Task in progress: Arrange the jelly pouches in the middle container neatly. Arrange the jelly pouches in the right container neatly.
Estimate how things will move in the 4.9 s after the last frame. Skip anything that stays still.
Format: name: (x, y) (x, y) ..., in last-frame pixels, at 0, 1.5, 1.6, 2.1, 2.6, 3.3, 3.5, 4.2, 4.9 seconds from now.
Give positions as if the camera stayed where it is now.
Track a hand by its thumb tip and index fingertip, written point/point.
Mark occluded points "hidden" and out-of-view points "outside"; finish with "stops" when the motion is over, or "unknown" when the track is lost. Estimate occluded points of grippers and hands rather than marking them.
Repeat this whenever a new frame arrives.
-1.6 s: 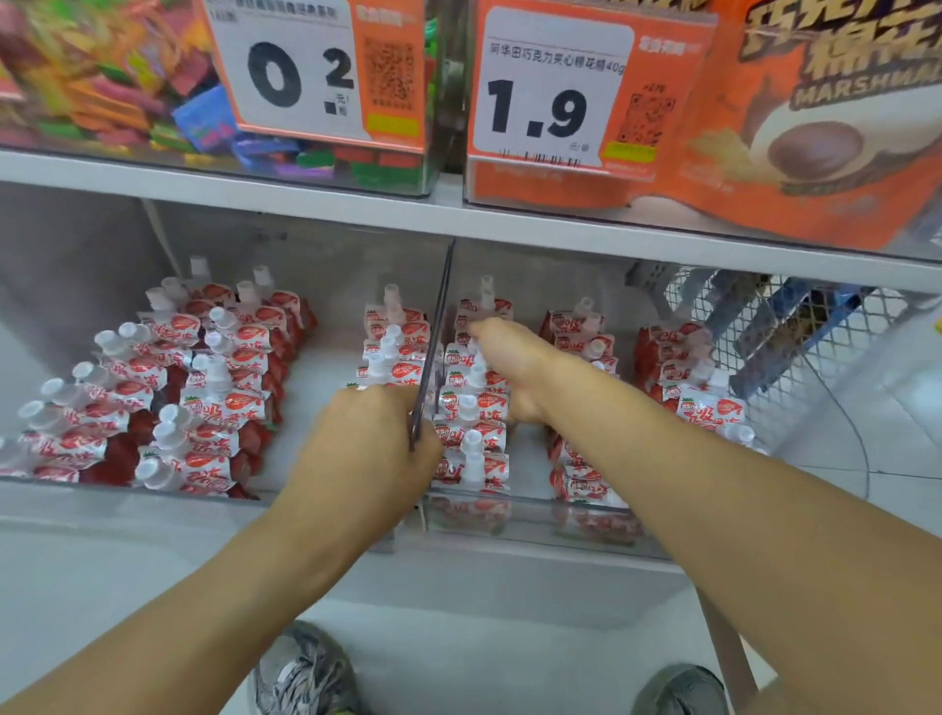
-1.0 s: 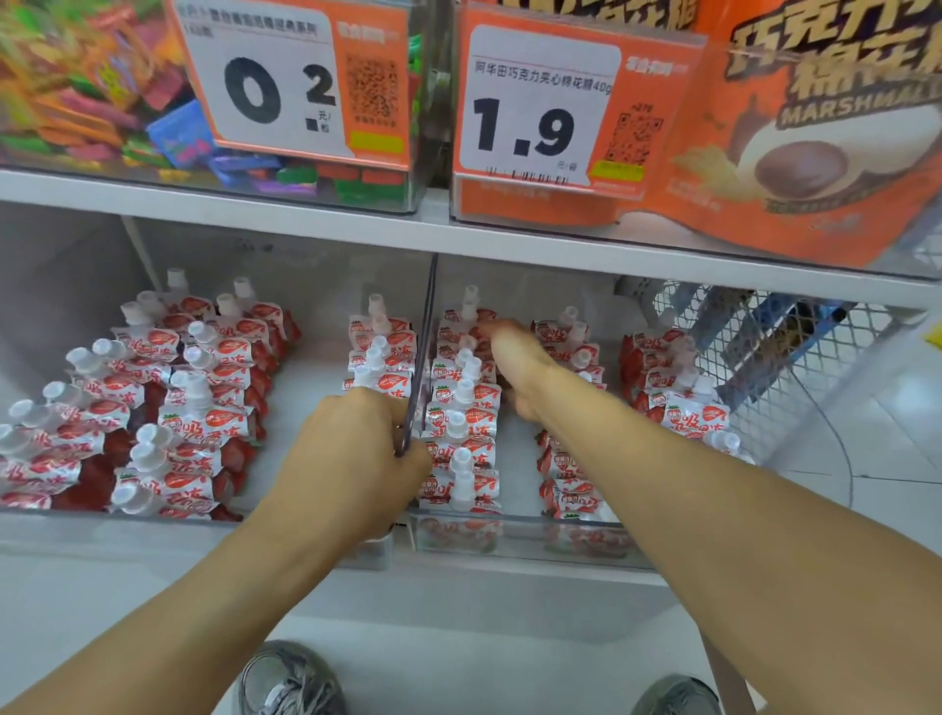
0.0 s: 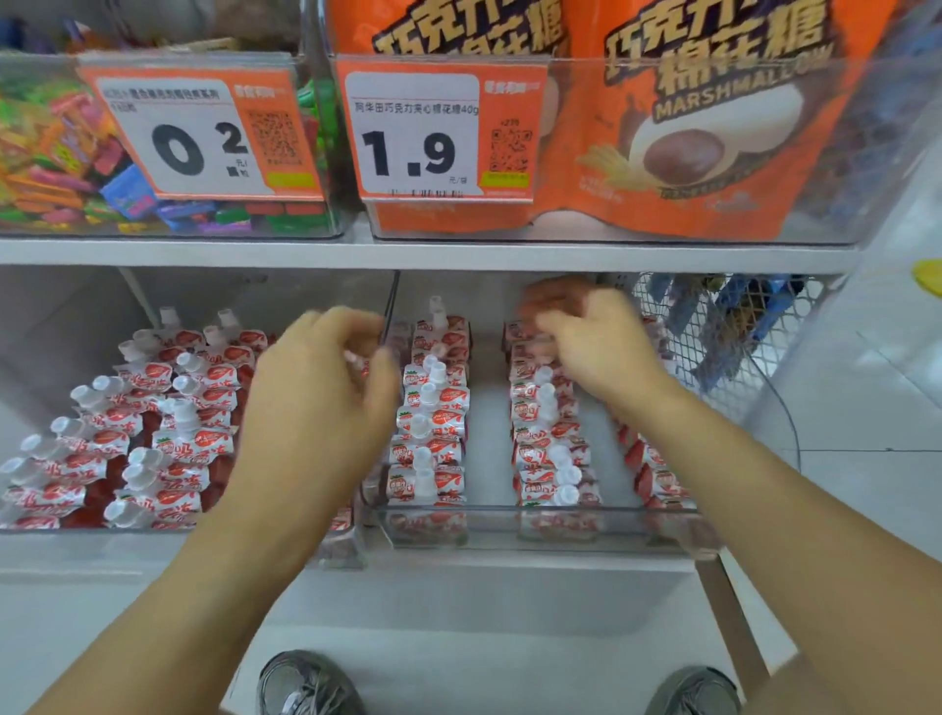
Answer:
left hand: (387, 341)/(385, 318) (537, 343)/(548, 342) (535, 338)/(547, 338) (549, 434)/(574, 413) (561, 466)/(583, 471) (487, 483)/(486, 470) (260, 443)/(239, 443) (149, 481)/(138, 479) (274, 487)/(286, 492)
right hand: (532, 322)/(518, 304) (544, 356)/(529, 356) (543, 355)/(528, 355) (563, 434)/(531, 403) (578, 478)/(540, 453) (531, 439)/(510, 395) (277, 440)/(254, 416) (122, 528)/(191, 428) (244, 518)/(317, 491)

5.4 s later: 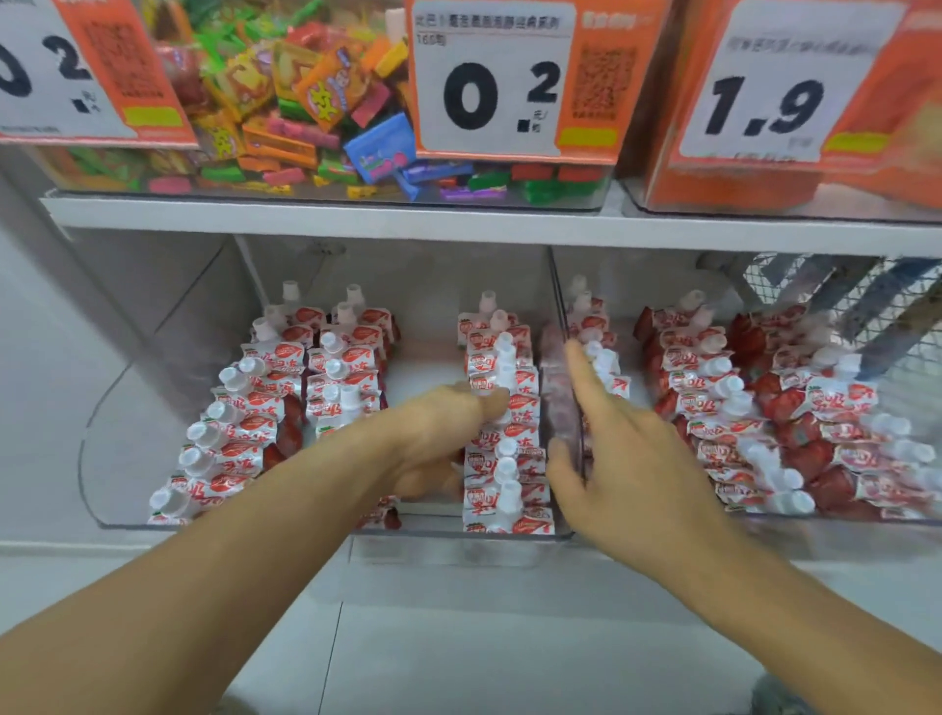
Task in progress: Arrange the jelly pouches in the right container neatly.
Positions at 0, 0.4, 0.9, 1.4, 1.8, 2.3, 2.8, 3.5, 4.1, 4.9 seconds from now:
left hand: (509, 398)/(520, 411) (533, 345)/(530, 338) (521, 331)/(519, 323) (511, 339)/(504, 349) (532, 391)/(526, 397) (525, 430)/(512, 429) (519, 295)/(495, 319) (491, 304)/(496, 316) (517, 287)/(514, 333) (503, 284)/(522, 325)
right hand: (548, 438)/(570, 327) (544, 448)/(563, 333) (554, 452)/(566, 338) (555, 453)/(569, 332) (555, 456)/(568, 336) stops

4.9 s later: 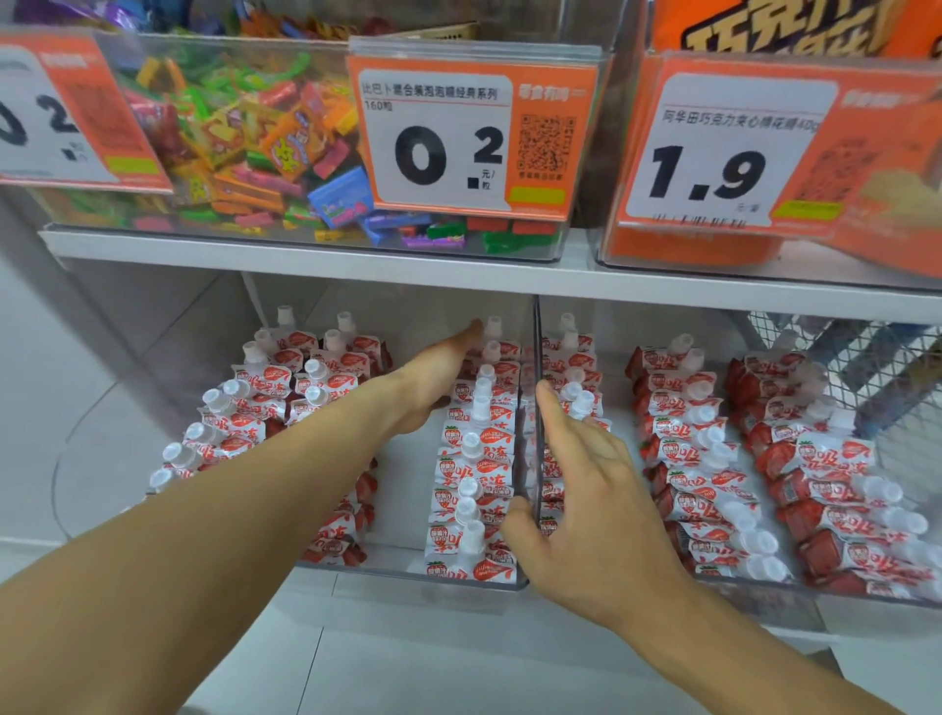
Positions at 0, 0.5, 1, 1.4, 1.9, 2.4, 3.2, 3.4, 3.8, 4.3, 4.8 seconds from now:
row of red and white jelly pouches: (336, 442) (336, 442) (323, 444) (329, 442) (334, 441) (345, 442) (341, 446) (347, 447) (352, 450) (364, 456) (370, 457)
left hand: (486, 320)/(505, 359) (277, 424)/(268, 387) (251, 475)/(232, 492) (317, 489)/(317, 511) (316, 428)/(336, 481) (319, 420)/(308, 446) (346, 409)/(335, 410) (347, 413)/(348, 409) (357, 407)/(353, 384) (344, 356)/(336, 348) (355, 332)/(352, 339)
right hand: (507, 503)/(539, 372) (478, 478)/(479, 378) (268, 513)/(301, 481) (264, 523)/(319, 510) (326, 508)/(306, 510) (345, 465)/(388, 406) (285, 454)/(328, 407) (304, 468)/(335, 409) (309, 467)/(341, 379) (334, 361)/(369, 353) (343, 350)/(358, 352)

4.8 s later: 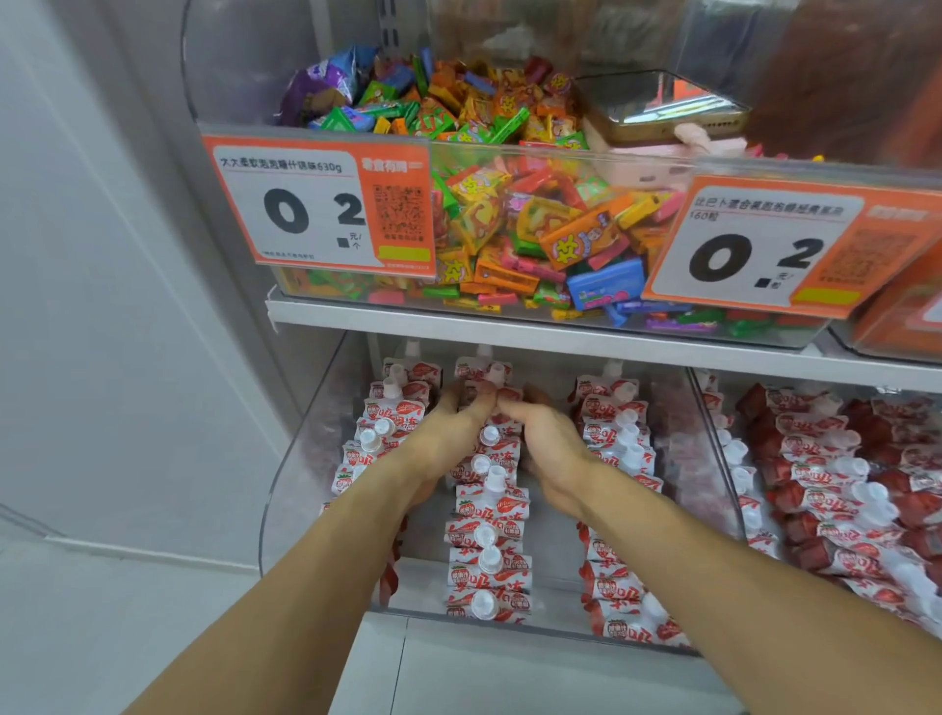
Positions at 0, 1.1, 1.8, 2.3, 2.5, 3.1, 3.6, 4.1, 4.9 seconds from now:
left hand: (498, 374)/(474, 372) (502, 425)/(465, 415) (513, 514)/(483, 471) (526, 563)/(527, 518) (522, 563)/(526, 524) (513, 499)/(473, 487) (529, 462)/(486, 446) (452, 450)/(426, 411) (295, 502)/(318, 470)
right hand: (486, 392)/(486, 388) (504, 435)/(522, 416) (489, 549)/(483, 491) (504, 620)/(490, 512) (492, 620)/(485, 501) (514, 584)/(502, 520) (518, 540)/(492, 456) (522, 487)/(524, 403) (342, 388)/(368, 398)

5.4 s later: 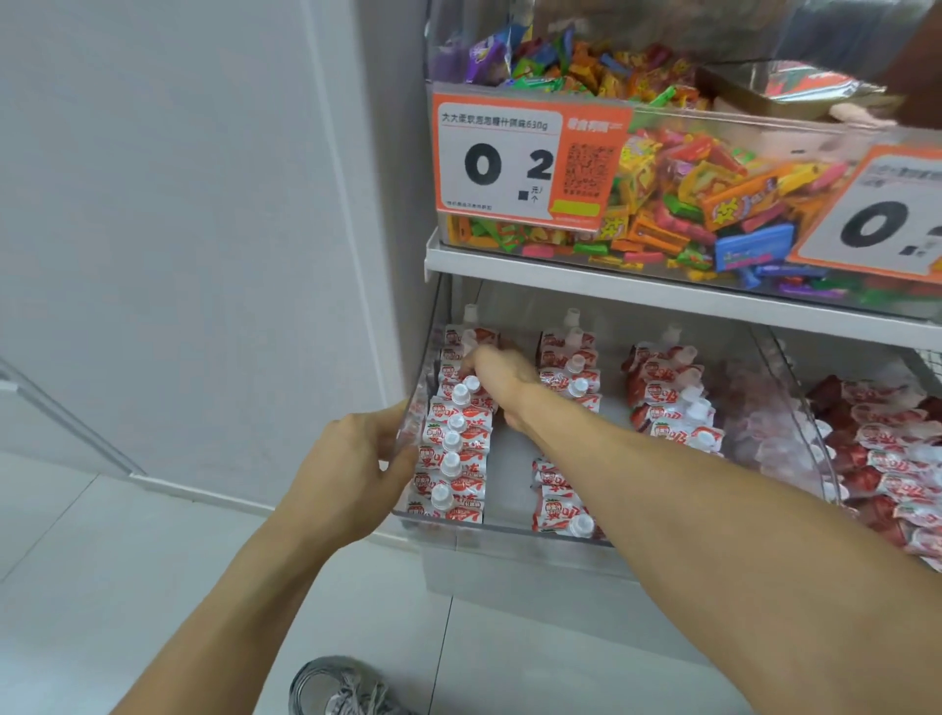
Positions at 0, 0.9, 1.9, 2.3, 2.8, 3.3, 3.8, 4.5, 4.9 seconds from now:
left hand: (415, 440)/(441, 419) (412, 444)/(431, 419) (580, 417)/(566, 430) (565, 352)/(572, 368) (584, 334)/(584, 360) (571, 382)/(554, 385) (586, 445)/(569, 431) (569, 463)/(565, 493) (567, 470)/(557, 496)
right hand: (460, 356)/(461, 368) (404, 434)/(472, 391) (575, 499)/(566, 473) (581, 398)/(563, 402) (588, 335)/(567, 348) (590, 369)/(592, 372) (573, 447)/(567, 427) (567, 469)/(584, 496) (581, 486)/(584, 495)

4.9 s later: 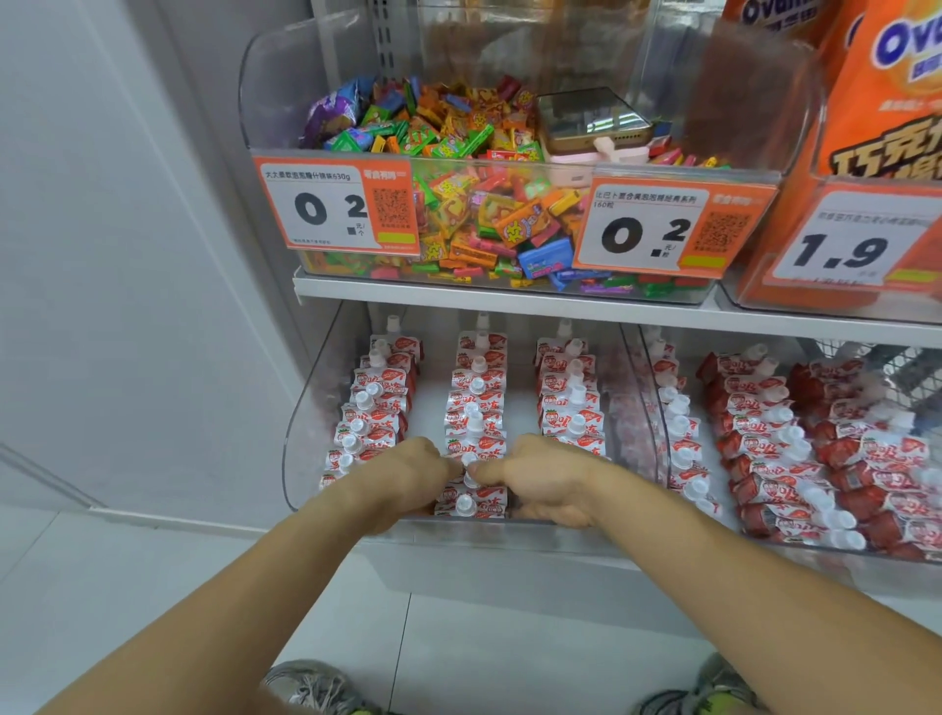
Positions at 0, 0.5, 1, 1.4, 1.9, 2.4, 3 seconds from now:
clear plastic bin of jelly pouches: (475, 425) (476, 424) (478, 409) (489, 405) stops
clear plastic bin of jelly pouches: (780, 450) (780, 450) (780, 450) (780, 450) (789, 449) (749, 441) (738, 421)
row of red and white jelly pouches: (475, 423) (476, 419) (483, 399) (492, 388) stops
row of red and white jelly pouches: (571, 417) (571, 417) (582, 403) (583, 395) (594, 404) stops
row of red and white jelly pouches: (770, 447) (770, 447) (770, 447) (770, 447) (770, 447) (779, 432) (761, 414)
left hand: (459, 459)/(449, 483) (373, 562)/(393, 543) (367, 495)/(403, 475) (400, 496)/(427, 482) (748, 565)/(761, 540) (752, 531)/(796, 523) (727, 515)/(764, 497)
right hand: (464, 471)/(469, 479) (536, 571)/(516, 538) (516, 506)/(504, 485) (538, 496)/(514, 473) (878, 550)/(893, 519) (908, 542)/(912, 535) (898, 527)/(864, 510)

